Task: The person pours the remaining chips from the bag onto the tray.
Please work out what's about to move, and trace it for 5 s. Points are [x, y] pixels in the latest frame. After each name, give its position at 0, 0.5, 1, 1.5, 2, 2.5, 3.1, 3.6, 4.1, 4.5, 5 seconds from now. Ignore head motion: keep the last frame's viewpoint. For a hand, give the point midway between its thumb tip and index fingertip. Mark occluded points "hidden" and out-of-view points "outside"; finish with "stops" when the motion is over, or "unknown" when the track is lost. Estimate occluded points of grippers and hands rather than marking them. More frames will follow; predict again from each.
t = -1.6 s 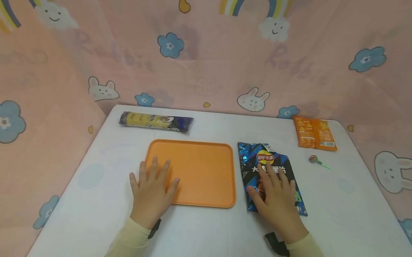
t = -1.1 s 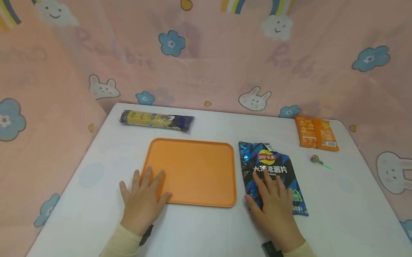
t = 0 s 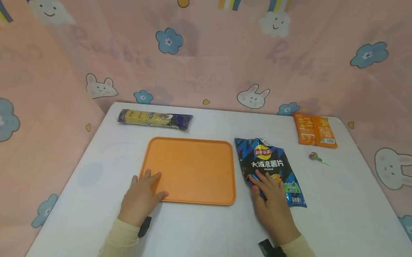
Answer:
blue Lay's chip bag: [270, 169] [275, 150] [253, 140] [212, 135] [192, 122] [178, 141] [175, 121] [177, 138] [178, 128] [180, 138] [185, 141]
right hand: [256, 179] [292, 170] [290, 141] [247, 127] [232, 113] [205, 132] [212, 117] [207, 125] [211, 121] [210, 123] [212, 126]

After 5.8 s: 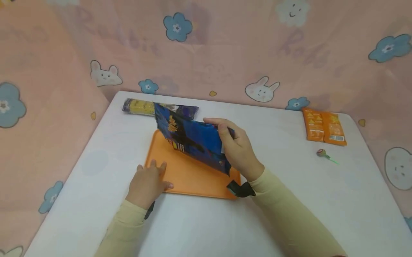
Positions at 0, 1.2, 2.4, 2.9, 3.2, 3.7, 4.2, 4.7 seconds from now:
blue Lay's chip bag: [192, 138] [194, 138] [201, 128] [204, 139] [208, 133] [208, 141] [214, 133] [211, 140]
right hand: [220, 120] [222, 122] [235, 119] [232, 123] [242, 119] [237, 126] [247, 124] [243, 126]

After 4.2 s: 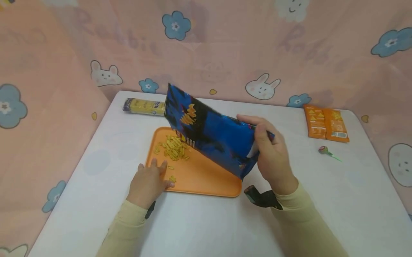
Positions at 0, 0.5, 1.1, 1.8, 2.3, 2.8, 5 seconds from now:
blue Lay's chip bag: [212, 131] [210, 139] [206, 146] [217, 134] [210, 153] [217, 153] [244, 112]
right hand: [246, 122] [241, 125] [238, 130] [254, 126] [237, 134] [237, 133] [283, 81]

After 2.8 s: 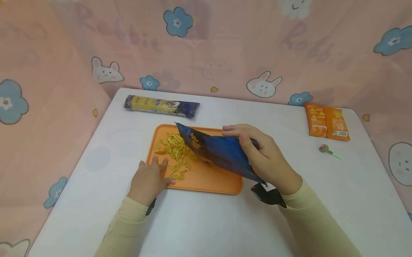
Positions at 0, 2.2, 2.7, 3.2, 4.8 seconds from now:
blue Lay's chip bag: [219, 151] [247, 110] [222, 132] hidden [303, 144]
right hand: [239, 132] [287, 79] [246, 108] unknown

